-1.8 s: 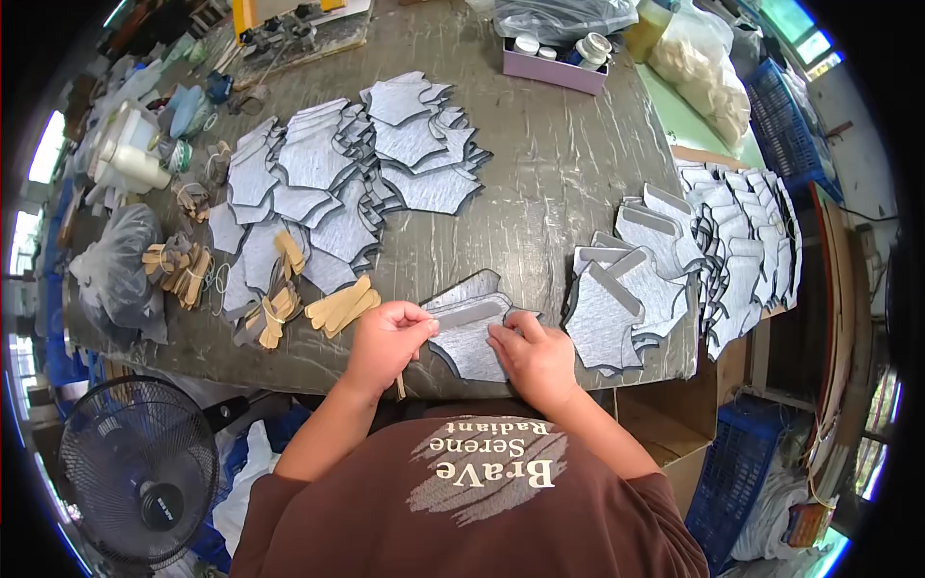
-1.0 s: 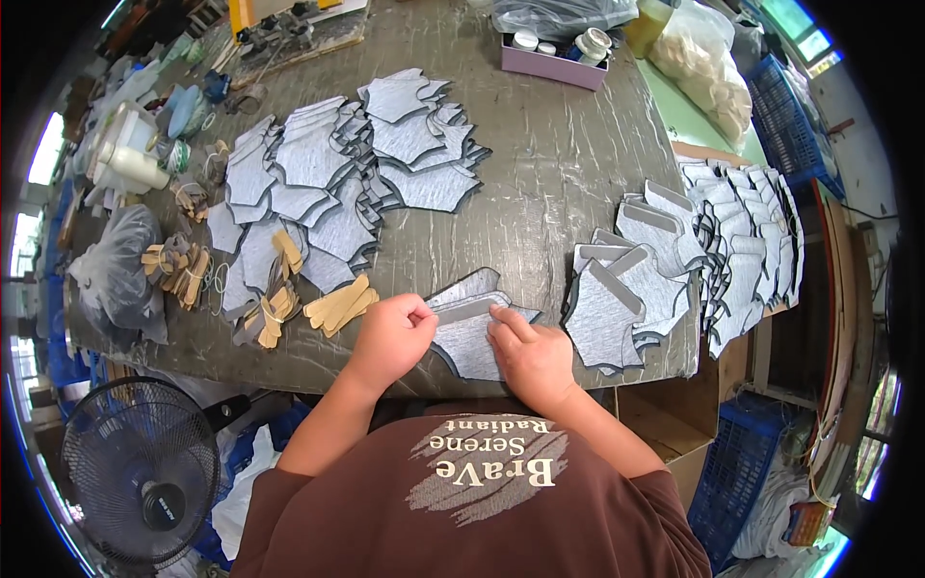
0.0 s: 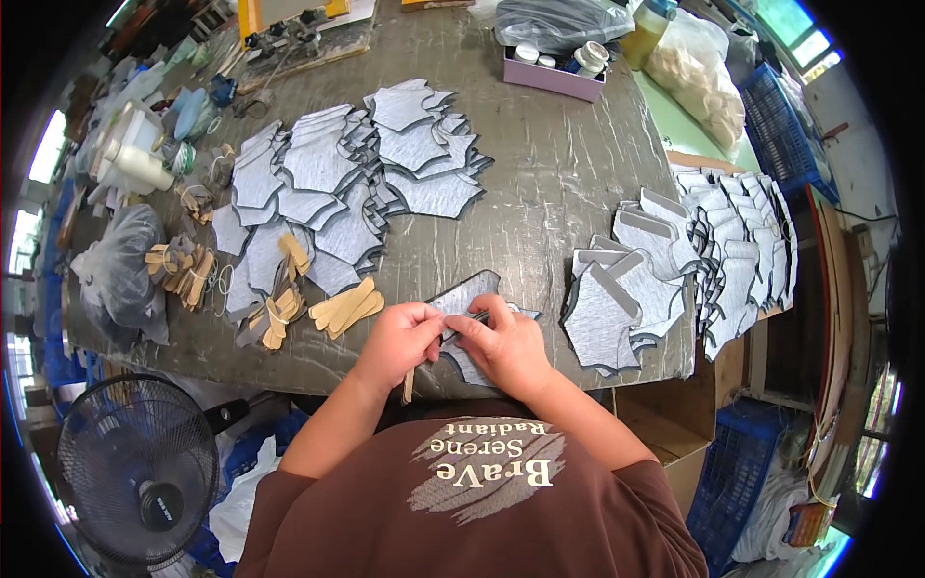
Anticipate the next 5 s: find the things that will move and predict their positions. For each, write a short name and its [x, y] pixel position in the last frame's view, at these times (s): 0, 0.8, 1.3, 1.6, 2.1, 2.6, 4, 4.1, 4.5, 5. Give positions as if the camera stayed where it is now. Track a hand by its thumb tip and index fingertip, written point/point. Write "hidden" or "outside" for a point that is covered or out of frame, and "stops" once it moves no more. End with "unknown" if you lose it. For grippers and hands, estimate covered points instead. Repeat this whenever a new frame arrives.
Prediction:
light grey fabric panel: [471, 361] [604, 322] [604, 322] [604, 322] [604, 322] [604, 322] [604, 322] [604, 322] hidden hidden
grey adhesive strip: [526, 309] [608, 293] [608, 293] [608, 293] [608, 293] [608, 293] [608, 293] [608, 293] hidden hidden
light grey fabric panel: hidden [469, 350] [469, 350] [469, 350] [469, 350] [464, 353] [502, 357] [546, 350] [596, 326] [596, 326]
grey adhesive strip: hidden hidden hidden hidden [474, 407] [459, 322] [489, 339] [538, 333] [592, 299] [592, 299]
left hand: [442, 317]/[448, 328] [368, 313]/[426, 273] [474, 383]/[446, 268] [461, 407]/[458, 280] [465, 380]/[468, 367] [420, 327]/[420, 327] [440, 332]/[441, 314] [433, 321]/[434, 294] [503, 400]/[494, 295] [454, 376]/[478, 295]
right hand: [463, 345]/[452, 324] [504, 335]/[502, 323] [446, 348]/[447, 345] [449, 359]/[450, 360] [471, 364]/[469, 369] [491, 363]/[495, 350] [526, 344]/[530, 334] [577, 328]/[579, 318] [458, 374]/[462, 364] [454, 360]/[452, 359]

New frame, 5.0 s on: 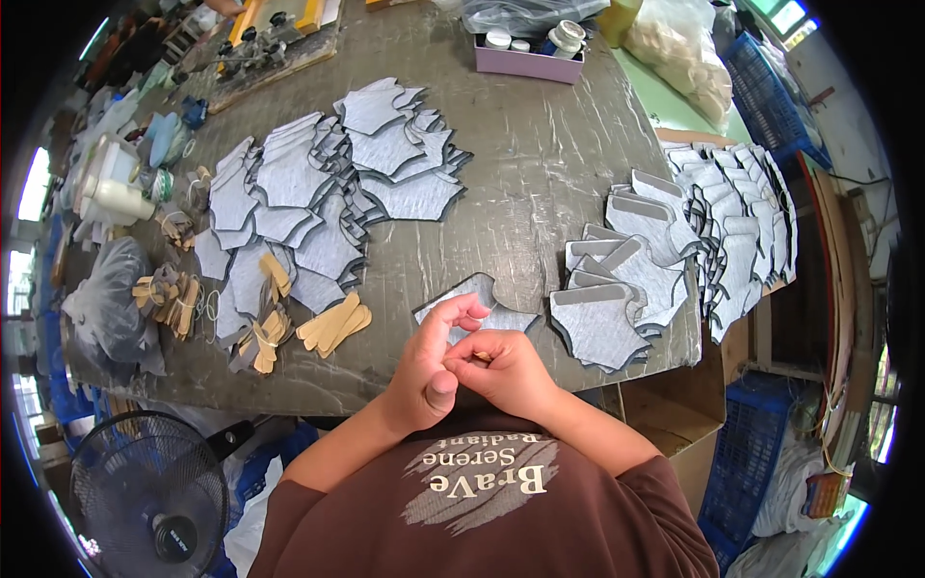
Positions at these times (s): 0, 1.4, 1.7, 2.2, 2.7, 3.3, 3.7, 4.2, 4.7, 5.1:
light grey fabric panel: [488, 311] [488, 311] [488, 311] [452, 350] [451, 351] [457, 347] [491, 338] [590, 323] [611, 321] [611, 321]
grey adhesive strip: hidden [476, 392] [410, 305] [443, 321] [450, 322] [452, 316] [479, 310] [598, 289] [607, 288] [607, 288]
light grey fabric panel: [413, 195] [413, 195] [413, 195] [413, 195] [413, 195] [413, 195] [413, 195] [435, 187] [436, 234] [437, 293]
light grey fabric panel: hidden hidden hidden hidden hidden hidden hidden hidden [457, 289] [468, 369]
left hand: [447, 392]/[469, 299] [456, 364]/[453, 353] [379, 324]/[374, 321] [412, 332]/[411, 332] [416, 332]/[415, 335] [412, 328]/[408, 329] [430, 314]/[431, 297] [427, 216]/[419, 188] [460, 333]/[456, 324] [424, 385]/[450, 382]
right hand: [450, 369]/[448, 368] [465, 354]/[463, 355] [515, 293]/[521, 284] [469, 351]/[475, 330] [479, 351]/[477, 332] [489, 339]/[492, 306] [613, 315]/[616, 294] [596, 314]/[618, 287] [533, 325]/[531, 309] [467, 342]/[461, 311]

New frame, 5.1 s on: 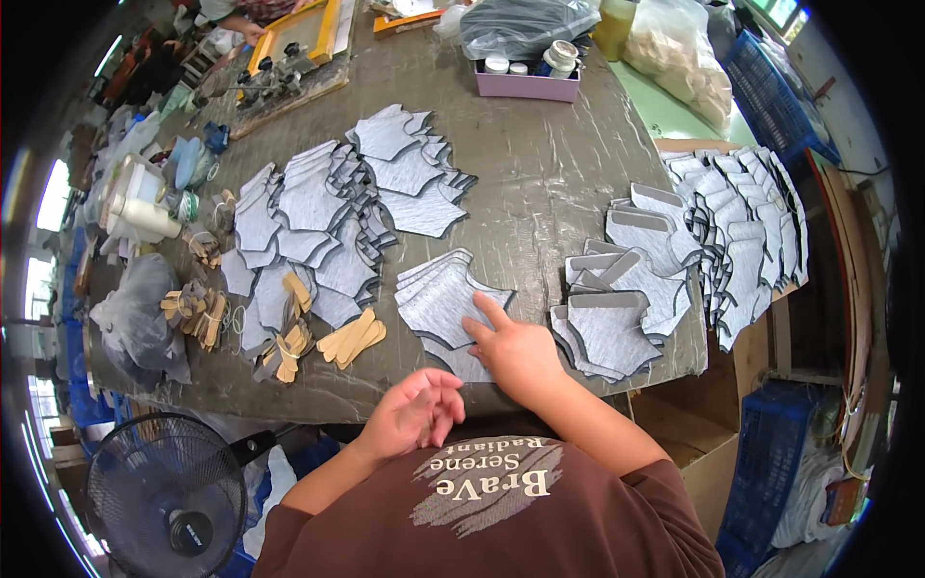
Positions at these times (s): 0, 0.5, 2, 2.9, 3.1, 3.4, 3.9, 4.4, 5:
light grey fabric panel: [445, 309] [419, 346] [448, 354] [448, 355] [451, 358] [463, 376] [605, 332] stops
grey adhesive strip: hidden hidden [437, 329] [440, 325] [441, 333] [443, 356] [594, 298] stops
left hand: [431, 393]/[457, 392] [477, 406]/[454, 314] [406, 345]/[404, 348] [410, 343]/[404, 345] [415, 359]/[409, 360] [426, 348]/[428, 339] [382, 360]/[444, 314] [469, 396]/[444, 302] [432, 389]/[459, 305]
right hand: [476, 355]/[470, 326] [459, 374]/[457, 364] [472, 350]/[467, 340] [474, 349]/[471, 329] [469, 347]/[466, 312] [462, 358]/[464, 346] [496, 346]/[495, 340] [454, 368]/[456, 363] [448, 374]/[450, 375]

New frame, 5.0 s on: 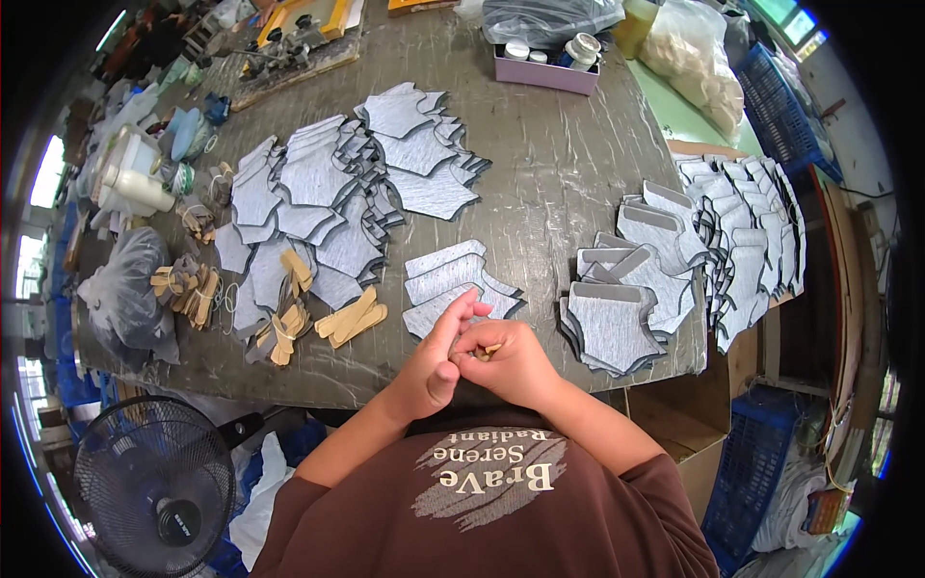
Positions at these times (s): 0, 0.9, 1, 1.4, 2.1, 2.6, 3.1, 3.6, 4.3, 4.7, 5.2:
light grey fabric panel: [426, 316] [451, 332] [451, 332] [449, 334] [488, 352] [587, 331] stops
grey adhesive strip: hidden [447, 304] [447, 303] [444, 304] [475, 324] [565, 306] stops
light grey fabric panel: [441, 280] [441, 280] [441, 280] [441, 280] [441, 280] [441, 280] [441, 280] [441, 280] [450, 299] stops
grey adhesive strip: hidden hidden hidden hidden hidden hidden hidden [482, 368] [450, 274] stops
left hand: [443, 378]/[467, 291] [416, 313]/[412, 315] [417, 312]/[413, 314] [417, 313]/[413, 318] [425, 325]/[422, 319] [522, 396]/[496, 279] [505, 398]/[479, 281] [475, 362]/[493, 326] [417, 280]/[416, 280] stops
right hand: [454, 361]/[456, 363] [479, 340]/[472, 323] [479, 341]/[473, 326] [485, 344]/[474, 328] [523, 327]/[519, 305] [493, 346]/[492, 337] [476, 353]/[480, 348] [484, 348]/[485, 353] [486, 322]/[481, 303] stops

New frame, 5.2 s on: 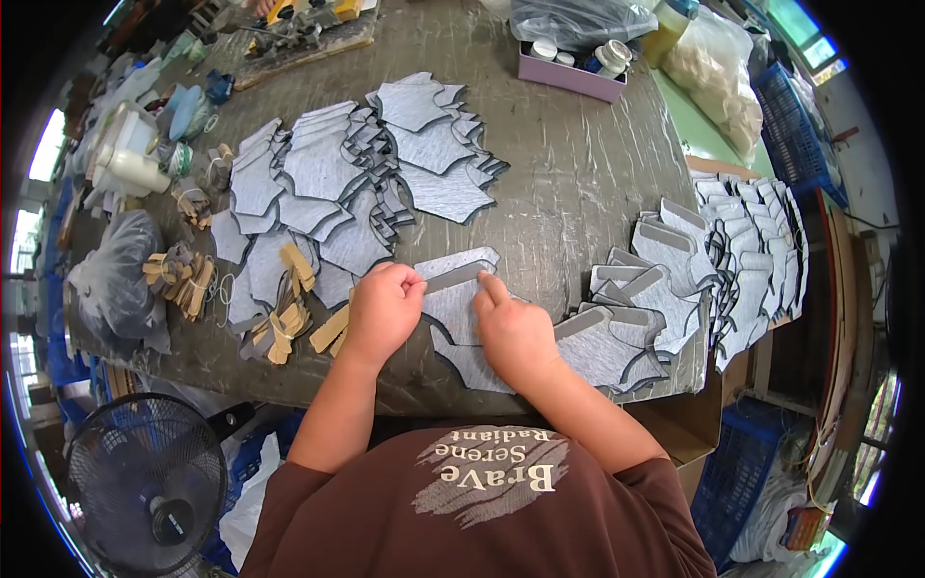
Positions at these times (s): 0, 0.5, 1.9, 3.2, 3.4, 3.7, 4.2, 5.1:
light grey fabric panel: [455, 308] [448, 314] [460, 299] [438, 314] [447, 313] [448, 316] [527, 309] [598, 317]
grey adhesive strip: [455, 276] [448, 280] [452, 278] [441, 283] [442, 282] [444, 283] [533, 268] [595, 284]
tan backing paper scraps: hidden hidden hidden hidden [470, 358] [470, 358] [471, 363] [578, 405]
left hand: [419, 287]/[415, 286] [413, 296]/[409, 294] [436, 268]/[433, 273] [406, 332]/[420, 306] [413, 314]/[407, 292] [417, 308]/[399, 296] [459, 373]/[457, 366] [567, 402]/[567, 395]
right hand: [488, 322]/[487, 306] [477, 321]/[464, 294] [449, 346]/[435, 325] [468, 327]/[462, 292] [473, 309]/[470, 284] [470, 288]/[480, 279] [581, 282]/[581, 290] [678, 276]/[707, 256]

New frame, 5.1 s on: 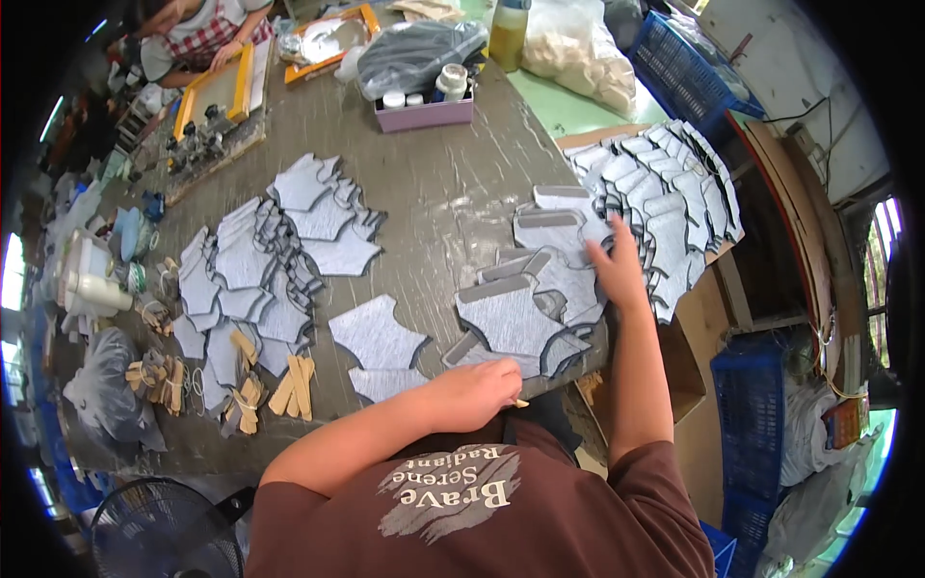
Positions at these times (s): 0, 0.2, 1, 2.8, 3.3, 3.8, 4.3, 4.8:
grey adhesive strip: [461, 348] [463, 318] hidden hidden hidden hidden hidden hidden
light grey fabric panel: [507, 318] [501, 300] [479, 212] stops
grey adhesive strip: [494, 289] [489, 271] [458, 192] stops
pile of grey panels with strips: [556, 264] [519, 261] [509, 192] stops
bunch of tan-backed strips: [293, 387] [293, 387] [293, 387] [293, 387] [302, 381] [303, 385] [295, 419] [305, 367]
tan backing paper scraps: [519, 403] [520, 366] [568, 322] hidden hidden hidden hidden hidden
left hand: [505, 403]/[503, 398] [508, 365]/[505, 359] [506, 291]/[509, 280] [427, 400]/[424, 346] [322, 397]/[294, 379] [323, 394]/[307, 387] [288, 411]/[277, 393] [250, 364]/[246, 350]
right hand: [585, 251]/[608, 221] [524, 233]/[531, 199] [581, 308]/[583, 304] unknown

